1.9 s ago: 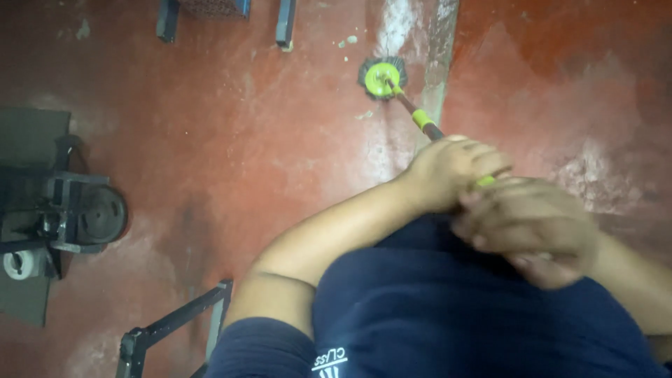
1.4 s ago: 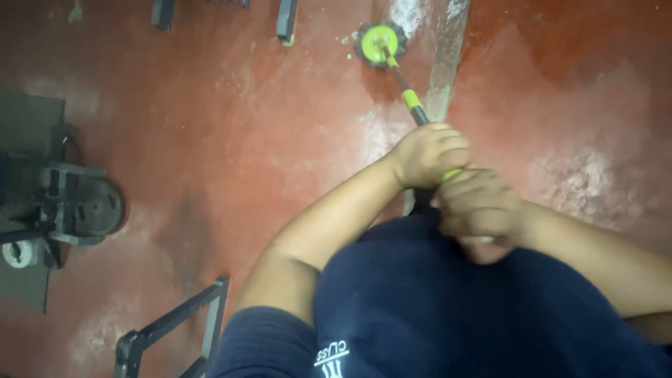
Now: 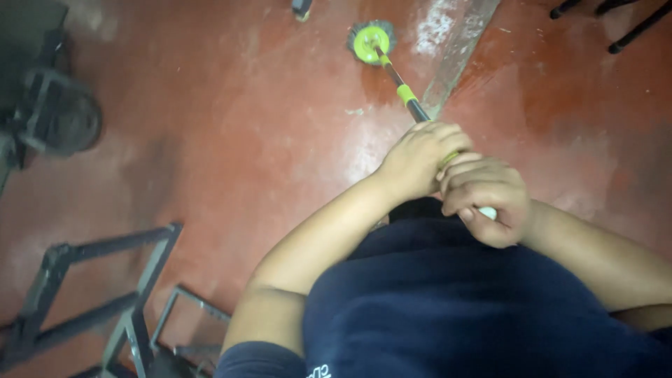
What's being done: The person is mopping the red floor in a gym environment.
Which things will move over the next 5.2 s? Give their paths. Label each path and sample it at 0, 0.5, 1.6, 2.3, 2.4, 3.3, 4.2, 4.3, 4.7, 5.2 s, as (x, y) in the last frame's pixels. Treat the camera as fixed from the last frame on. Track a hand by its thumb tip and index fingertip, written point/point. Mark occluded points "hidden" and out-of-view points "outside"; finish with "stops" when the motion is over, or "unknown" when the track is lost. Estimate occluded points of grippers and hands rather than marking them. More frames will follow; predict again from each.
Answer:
lime green spin mop: (405, 93) (414, 110) outside outside outside outside outside outside outside outside
left hand: (458, 170)/(465, 149) (467, 186)/(482, 158) (548, 50)/(546, 38) outside outside (602, 4)/outside outside outside outside outside
right hand: (460, 203)/(451, 206) (466, 220)/(455, 216) (565, 69)/(564, 70) outside outside (646, 7)/(643, 10) outside outside outside outside

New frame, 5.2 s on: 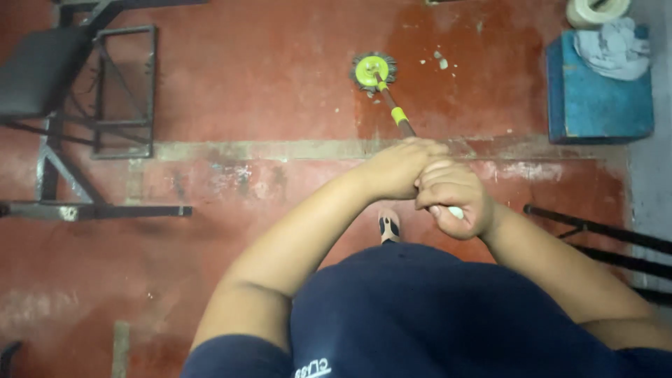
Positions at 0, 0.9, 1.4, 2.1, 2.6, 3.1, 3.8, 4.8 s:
lime green spin mop: (398, 114) (372, 1) outside (427, 39) (395, 8) outside (362, 75) (334, 84)
left hand: (434, 188)/(448, 168) (412, 91)/(423, 68) (392, 42)/(395, 25) (498, 124)/(512, 97) (456, 97)/(471, 71) (378, 33)/(386, 22) (422, 155)/(424, 137) (407, 167)/(406, 147)
right hand: (432, 205)/(421, 203) (407, 87)/(396, 83) (378, 25)/(370, 21) (507, 117)/(486, 123) (454, 90)/(439, 91) (362, 27)/(349, 22) (411, 160)/(402, 160) (388, 170)/(375, 173)

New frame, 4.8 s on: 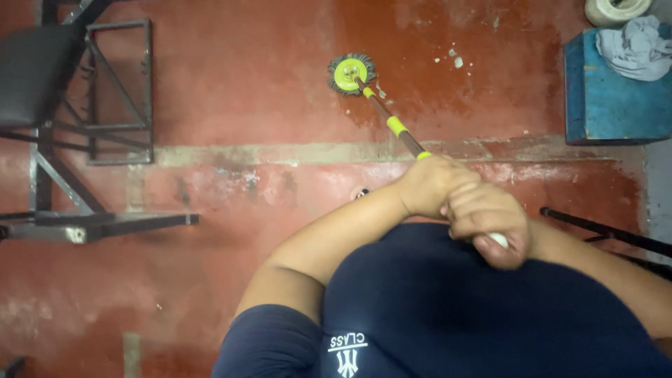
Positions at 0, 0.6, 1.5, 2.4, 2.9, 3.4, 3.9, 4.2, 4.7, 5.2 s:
lime green spin mop: (396, 125) (334, 38) outside outside outside outside outside outside outside outside
left hand: (467, 209)/(467, 190) (395, 116)/(395, 100) outside (435, 66)/(454, 27) (442, 63)/(465, 27) outside outside outside outside outside
right hand: (477, 237)/(457, 236) (372, 119)/(365, 119) outside (426, 35)/(406, 34) (434, 18)/(417, 21) outside outside outside outside outside

